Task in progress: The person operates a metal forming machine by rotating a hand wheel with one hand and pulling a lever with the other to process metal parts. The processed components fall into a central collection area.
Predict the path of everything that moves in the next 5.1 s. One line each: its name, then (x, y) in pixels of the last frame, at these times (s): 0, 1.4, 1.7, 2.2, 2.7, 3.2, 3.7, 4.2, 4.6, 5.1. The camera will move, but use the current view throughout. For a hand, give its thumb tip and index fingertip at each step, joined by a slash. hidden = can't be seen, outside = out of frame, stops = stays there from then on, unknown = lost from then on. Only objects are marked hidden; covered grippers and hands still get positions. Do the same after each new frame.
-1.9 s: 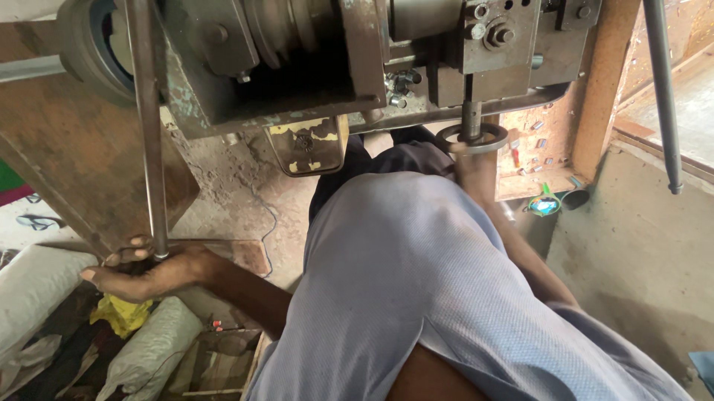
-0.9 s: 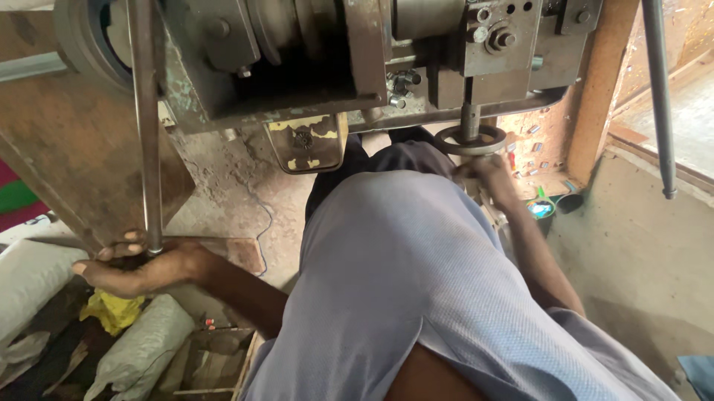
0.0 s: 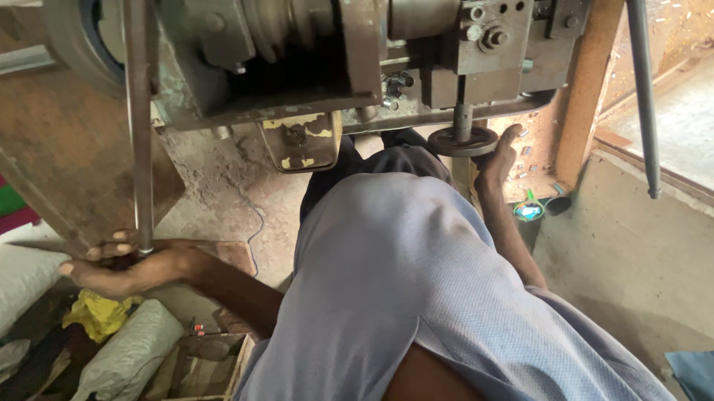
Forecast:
long shiny steel lever: (139, 120) (139, 121) (143, 120) (145, 118) (148, 118) (154, 122) (142, 118) stops
left hand: (70, 280)/(90, 252) (118, 245)/(89, 272) (109, 252)/(68, 275) (101, 271)/(60, 269) (80, 280)/(106, 253) (140, 239)/(100, 272) (111, 248)/(71, 269) (108, 252)/(67, 271) (114, 235)/(78, 269) (110, 257)/(67, 264)
right hand: (521, 129)/(476, 134) (476, 157)/(466, 149) (454, 156)/(449, 158) (526, 131)/(482, 136) (441, 142)/(441, 144) (439, 151)/(433, 149) (473, 157)/(463, 164) (523, 134)/(482, 134) (529, 131)/(482, 134) (451, 143)/(446, 146)

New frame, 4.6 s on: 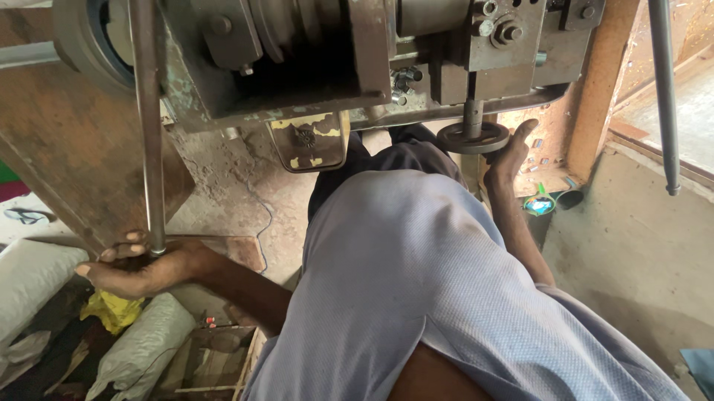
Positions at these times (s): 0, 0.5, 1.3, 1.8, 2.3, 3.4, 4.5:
left hand: (122, 238)/(88, 272) (119, 258)/(78, 266) (125, 240)/(83, 273) (121, 243)/(82, 275) (128, 244)/(95, 275) (128, 246)/(89, 276) (117, 262)/(87, 261)
right hand: (537, 124)/(489, 128) (457, 138)/(452, 141) (468, 160)/(458, 155) (515, 134)/(485, 131) (532, 122)/(484, 128) (446, 145)/(439, 139) (533, 123)/(486, 128)

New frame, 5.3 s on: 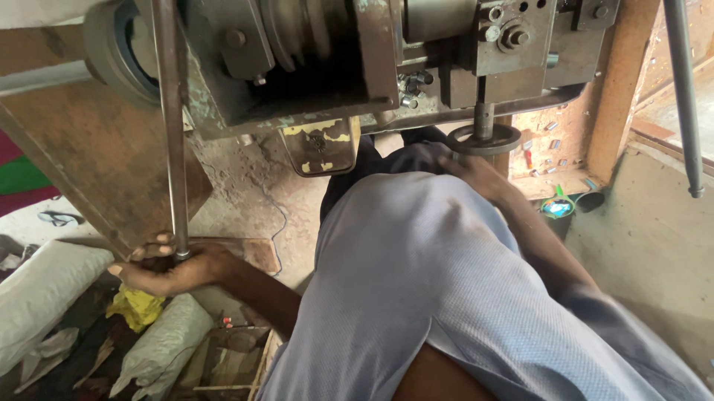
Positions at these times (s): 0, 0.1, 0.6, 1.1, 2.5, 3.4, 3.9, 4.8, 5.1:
left hand: (156, 242)/(126, 270) (165, 242)/(132, 275) (134, 280)/(139, 264) (148, 248)/(116, 270) (167, 246)/(130, 279) (150, 252)/(121, 267) (148, 244)/(118, 272) (170, 243)/(133, 277) (113, 276)/(129, 257)
right hand: (449, 163)/(452, 155) (452, 147)/(451, 143) (494, 153)/(483, 156) (544, 129)/(502, 136) (482, 143)/(474, 133) (543, 130)/(500, 131) (550, 124)/(502, 131) (481, 141)/(470, 138) (492, 161)/(486, 159)

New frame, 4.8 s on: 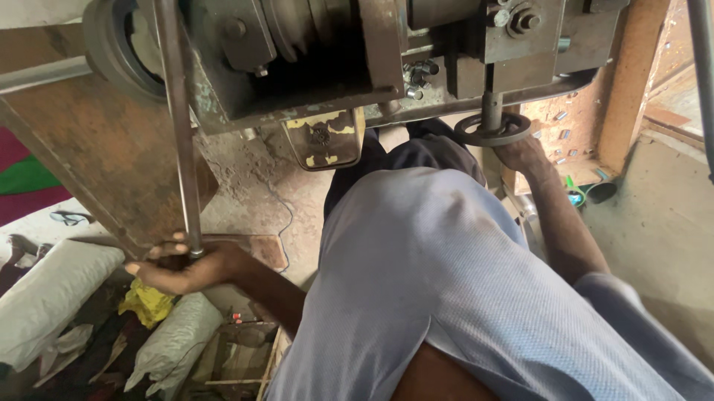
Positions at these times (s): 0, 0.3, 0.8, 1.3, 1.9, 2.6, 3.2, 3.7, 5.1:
round metal hand wheel: (492, 129) (491, 131) (490, 132) (490, 132) (492, 131) (490, 133) (491, 133) (488, 133) (436, 139)
long shiny steel lever: (181, 123) (175, 121) (173, 121) (173, 120) (173, 120) (171, 120) (170, 118) (165, 118) (78, 156)
left hand: (174, 239)/(137, 272) (119, 272)/(134, 253) (151, 239)/(117, 267) (150, 252)/(117, 266) (153, 241)/(124, 265) (151, 241)/(120, 267) (139, 247)/(101, 267) (157, 249)/(128, 278) (124, 228)/(135, 218)
right hand: (485, 132)/(475, 130) (497, 153)/(491, 151) (539, 122)/(505, 124) (556, 113)/(505, 120) (500, 154)/(489, 158) (512, 150)/(501, 152) (555, 119)/(505, 125) (542, 121)/(503, 137) (412, 159)/(413, 144)

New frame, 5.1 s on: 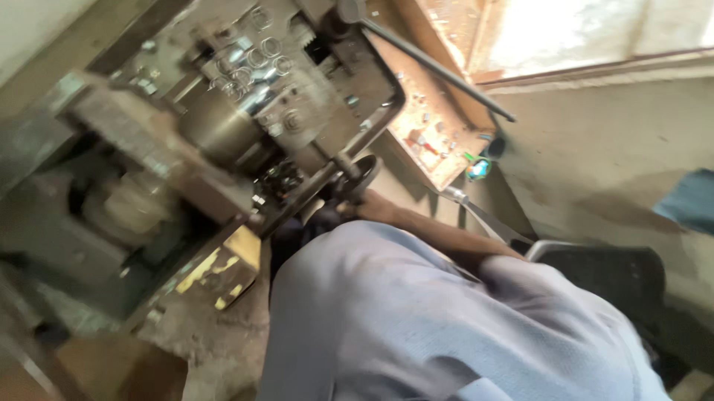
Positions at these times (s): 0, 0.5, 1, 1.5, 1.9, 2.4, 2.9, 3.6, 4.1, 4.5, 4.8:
round metal hand wheel: (355, 182) (421, 163) (404, 164) (389, 164) stops
long shiny steel lever: (25, 348) (117, 224) (109, 256) (94, 275) (94, 273) (107, 270) (112, 272) (107, 277) stops
left hand: (89, 395)/(99, 381) outside/(142, 384) outside outside outside outside outside outside (144, 394)/outside outside outside
right hand: (343, 207)/(340, 194) (464, 137)/(438, 160) (439, 136)/(419, 164) (404, 187)/(401, 190) (383, 177)/(383, 177) (382, 191)/(380, 189) (430, 133)/(407, 156) (384, 170)/(385, 174) (394, 167)/(386, 168) (411, 174)/(401, 171) (385, 181)/(385, 175)

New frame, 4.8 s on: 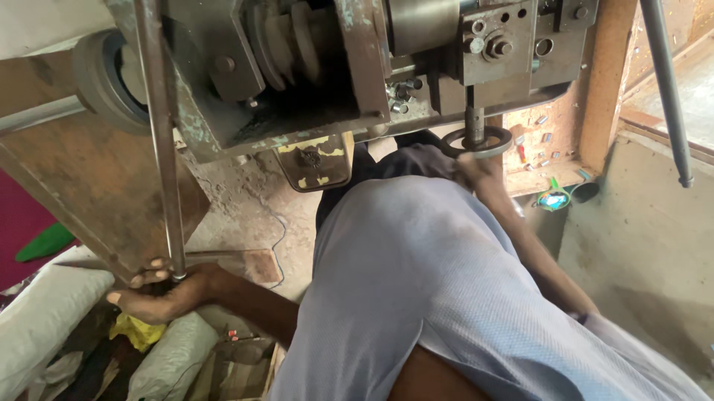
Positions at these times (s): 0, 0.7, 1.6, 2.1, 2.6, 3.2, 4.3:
left hand: (146, 270)/(114, 299) (144, 268)/(106, 302) (164, 267)/(134, 301) (147, 266)/(117, 296) (142, 267)/(106, 299) (137, 270)/(106, 300) (146, 267)/(113, 298)
right hand: (463, 157)/(462, 151) (536, 125)/(495, 133) (451, 155)/(458, 145) (490, 156)/(479, 151) (533, 130)/(490, 136) (533, 132)/(495, 153) (469, 165)/(473, 153)

